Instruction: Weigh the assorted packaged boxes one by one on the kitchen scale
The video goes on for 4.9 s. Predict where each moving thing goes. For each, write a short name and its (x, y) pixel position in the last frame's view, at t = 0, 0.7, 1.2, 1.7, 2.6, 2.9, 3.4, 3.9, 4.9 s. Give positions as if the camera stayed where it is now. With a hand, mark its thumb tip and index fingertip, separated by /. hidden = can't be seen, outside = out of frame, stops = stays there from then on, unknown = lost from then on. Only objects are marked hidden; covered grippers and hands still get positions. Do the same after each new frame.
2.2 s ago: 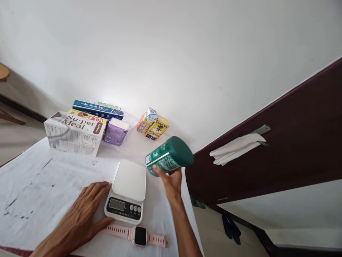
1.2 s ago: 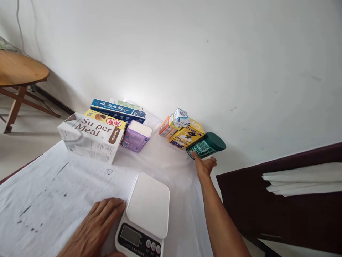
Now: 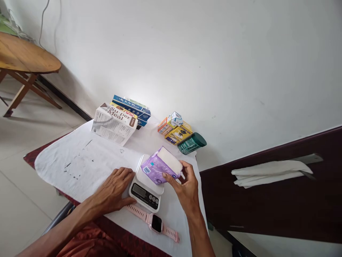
purple tissue pack: (161, 166) (162, 162) (166, 137) stops
white Super Meal box: (114, 125) (114, 125) (114, 125) (114, 125) (114, 129) (150, 141) (168, 172) (171, 171) (188, 150)
right hand: (165, 173)/(176, 162) (166, 171)/(170, 163) (166, 141)/(171, 139) (164, 139)/(170, 137) (120, 135)/(132, 125) (159, 154)/(172, 141) (182, 189)/(195, 170) (181, 186)/(187, 172) (185, 146)/(192, 144)

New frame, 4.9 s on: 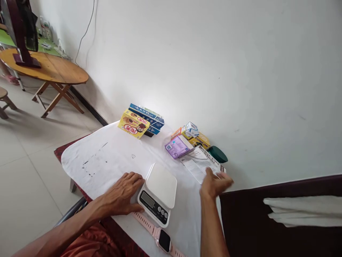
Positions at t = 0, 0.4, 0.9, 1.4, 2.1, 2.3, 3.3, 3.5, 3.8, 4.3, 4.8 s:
yellow cookie box: (134, 124) (132, 123) (135, 127) (175, 185) (176, 184) (187, 183) (204, 173) stops
right hand: (201, 158)/(209, 158) (141, 127)/(150, 120) (144, 135)/(152, 132) (188, 198)/(194, 187) (181, 201)/(184, 193) (192, 199)/(195, 196) (208, 184)/(213, 181) (215, 184)/(220, 178) (175, 144)/(180, 135) (148, 123)/(147, 113) (148, 125)/(151, 117)

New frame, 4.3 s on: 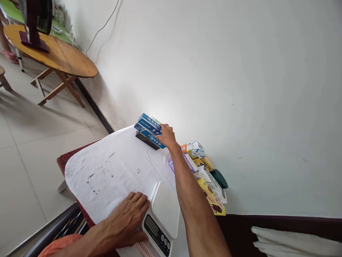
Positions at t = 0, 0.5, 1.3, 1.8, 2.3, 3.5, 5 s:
blue toothpaste box: (152, 126) (158, 128) (176, 204) (176, 205) (210, 251) hidden outside
blue toothpaste box: (149, 136) (149, 136) (149, 136) (149, 136) (149, 136) (149, 132) (173, 204)
left hand: (147, 241)/(151, 213) (146, 243)/(151, 213) (148, 236)/(154, 212) (147, 232)/(153, 208) (146, 230)/(154, 208) (149, 239)/(152, 212) (146, 232)/(152, 210)
right hand: (157, 136)/(158, 125) (159, 140)/(164, 132) (174, 218)/(183, 202) (175, 222)/(183, 205) outside/(217, 256) (152, 141)/(155, 133) (175, 217)/(182, 201)

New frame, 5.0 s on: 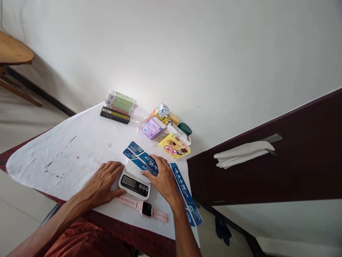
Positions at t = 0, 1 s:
blue toothpaste box: (142, 159) (182, 193)
left hand: (123, 189)/(126, 171) (127, 186)/(134, 160)
right hand: (145, 168)/(150, 154) (184, 185)/(192, 179)

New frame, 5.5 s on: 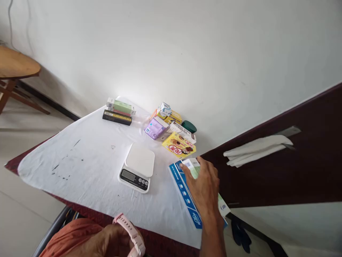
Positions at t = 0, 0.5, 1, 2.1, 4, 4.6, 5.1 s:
light green and white box: (205, 186) (197, 179) stops
slim black box: (117, 118) (117, 118) (113, 120) (140, 156) (156, 193) stops
light green and white box: (121, 106) (121, 106) (121, 106) (121, 106) (117, 107) (124, 110) (138, 156)
pink smartwatch: hidden hidden (87, 196) (121, 227) (49, 158) (52, 171) (83, 200)
right hand: (182, 162)/(193, 154) (117, 123)/(118, 115) (113, 125)/(114, 118) (141, 165)/(147, 155) (116, 111)/(120, 107) (121, 116)/(126, 109) (135, 161)/(141, 150)

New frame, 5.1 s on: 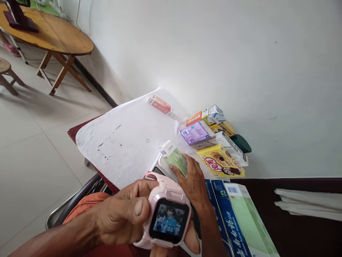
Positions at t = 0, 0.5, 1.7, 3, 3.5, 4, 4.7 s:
light green and white box: (175, 158) (195, 169) (249, 218) hidden hidden hidden (302, 256)
pink and white box: (161, 106) (161, 106) (161, 106) (161, 106) (158, 103) (160, 110) (179, 166)
pink smartwatch: (169, 221) (195, 241) (168, 204) outside (151, 205) (128, 168) (189, 243)
left hand: (145, 201)/(193, 207) (174, 220)/(215, 235) (163, 196)/(173, 192) (183, 246)/outside unknown
right hand: (173, 164)/(180, 153) (179, 164)/(188, 152) (220, 206)/(228, 200) (190, 138)/(197, 130) (157, 106)/(163, 97) (158, 113)/(163, 109) (186, 171)/(195, 158)

